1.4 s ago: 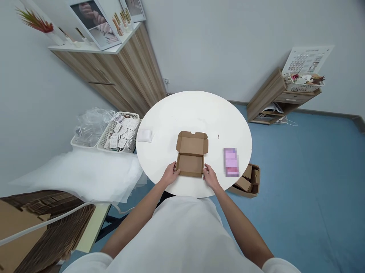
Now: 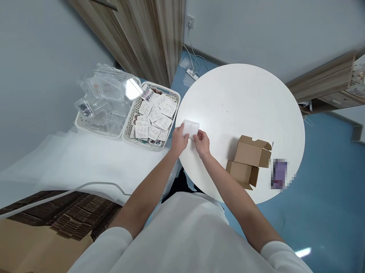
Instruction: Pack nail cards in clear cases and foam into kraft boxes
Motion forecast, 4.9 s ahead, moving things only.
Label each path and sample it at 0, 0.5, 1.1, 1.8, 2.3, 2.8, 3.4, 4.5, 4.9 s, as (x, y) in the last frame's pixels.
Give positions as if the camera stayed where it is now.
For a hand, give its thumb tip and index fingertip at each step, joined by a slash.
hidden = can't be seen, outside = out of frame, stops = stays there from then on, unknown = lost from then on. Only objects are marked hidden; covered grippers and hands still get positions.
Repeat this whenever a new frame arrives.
kraft cardboard mailer box: (247, 165) (247, 165) (247, 165) (247, 165) (247, 165) (245, 164) (244, 171) (239, 177) (239, 173)
white foam-wrapped packet: (191, 129) (198, 145) (257, 183) (253, 179) (257, 185) (257, 185) (257, 185) hidden hidden
left hand: (188, 135)/(184, 123) (189, 144)/(188, 137) (241, 177)/(241, 168) (238, 179)/(236, 166) (231, 161)/(226, 154) (232, 152)/(233, 150) (230, 166)/(234, 154) (233, 192)/(230, 169) (228, 183)/(231, 168)
right hand: (195, 135)/(197, 130) (202, 149)/(204, 145) (253, 180)/(254, 175) (247, 180)/(244, 174) (273, 176)/(266, 172) (269, 156)/(262, 155) (268, 177)/(263, 167) (249, 193)/(254, 172) (247, 188)/(254, 173)

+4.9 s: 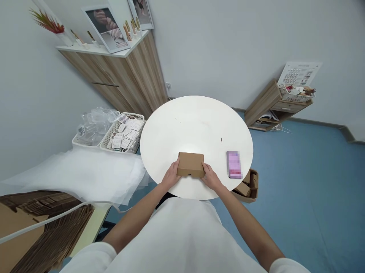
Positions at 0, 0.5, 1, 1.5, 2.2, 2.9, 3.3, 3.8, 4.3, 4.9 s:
left hand: (182, 174)/(180, 159) (180, 175)/(179, 160) (179, 175)/(179, 161) (185, 161)/(184, 162) (185, 165)/(185, 158) (184, 164)/(185, 163) (182, 167)/(183, 160) (182, 176)/(176, 165) (181, 179)/(179, 166) (179, 175)/(180, 170)
right hand: (202, 179)/(203, 162) (201, 177)/(202, 163) (203, 179)/(202, 163) (208, 160)/(206, 161) (210, 164)/(206, 159) (210, 165)/(207, 162) (208, 169)/(206, 163) (201, 177)/(205, 169) (199, 179)/(203, 171) (198, 182)/(200, 173)

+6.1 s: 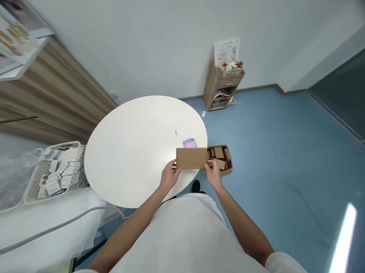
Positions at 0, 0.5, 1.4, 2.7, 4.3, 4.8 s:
kraft cardboard mailer box: (191, 158) (240, 150) hidden hidden hidden hidden
card of dark press-on nails: hidden hidden hidden hidden (58, 186) (46, 190)
left hand: (181, 168)/(178, 161) (229, 160)/(227, 150) (160, 184)/(160, 179) (104, 216)/(105, 209) unknown
right hand: (206, 165)/(206, 163) (242, 165)/(252, 161) (191, 167)/(193, 159) (132, 190)/(125, 186) (62, 185)/(57, 184) (49, 188)/(55, 182)

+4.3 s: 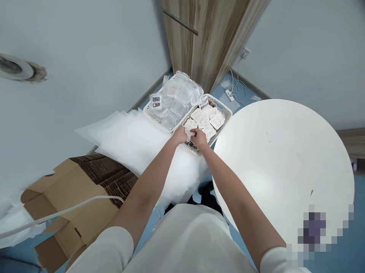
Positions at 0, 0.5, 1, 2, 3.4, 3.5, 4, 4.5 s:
card of dark press-on nails: (190, 133) (191, 136) (206, 152) (297, 248) (309, 256) (309, 259) (293, 246) (268, 215)
right hand: (194, 137)/(190, 131) (195, 138)/(196, 133) (215, 152)/(216, 143) (302, 247)/(291, 234) (302, 261)/(308, 239) (301, 260)/(307, 238) (288, 251)/(291, 229) (266, 222)/(270, 204)

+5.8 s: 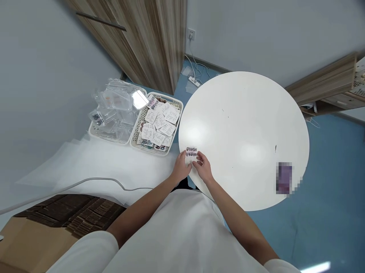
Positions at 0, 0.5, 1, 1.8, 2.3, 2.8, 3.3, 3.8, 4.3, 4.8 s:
card of dark press-on nails: (192, 155) (189, 142) (189, 142) (189, 139) stops
clear plastic hinged case: hidden hidden hidden hidden hidden hidden hidden (123, 106) (121, 111) (159, 196)
left hand: (190, 163)/(186, 150) (188, 152)/(184, 139) (188, 153)/(184, 140) (200, 185)/(195, 174) (179, 207)/(173, 194) (144, 211)/(141, 198) (127, 151)/(120, 142) (120, 111)/(109, 103) (123, 121)/(117, 112) (151, 205)/(154, 190)
right hand: (194, 161)/(199, 151) (192, 151)/(197, 142) (192, 153)/(196, 143) (212, 192)/(208, 185) (200, 202)/(197, 194) (151, 204)/(152, 192) (139, 142)/(141, 132) (126, 107)/(130, 91) (125, 115)/(131, 97) (165, 210)/(172, 180)

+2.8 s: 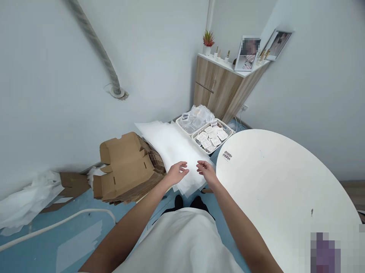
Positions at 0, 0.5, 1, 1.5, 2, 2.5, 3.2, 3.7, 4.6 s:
clear plastic hinged case: hidden hidden (201, 117) (203, 118) (211, 159) (251, 211) (306, 244) (306, 242) (318, 249)
left hand: (189, 170)/(188, 164) (199, 133)/(195, 129) (199, 119)/(196, 113) (201, 122)/(200, 117) (205, 159)/(205, 157) (244, 210)/(242, 205) (296, 253)/(304, 229) (299, 255)/(303, 221) (310, 260)/(310, 232)
right hand: (199, 165)/(198, 162) (206, 132)/(207, 130) (203, 118)/(209, 113) (204, 120)/(210, 115) (214, 164)/(221, 155) (260, 225)/(261, 213) (318, 259)/(317, 247) (310, 264)/(313, 249) (348, 268)/(334, 253)

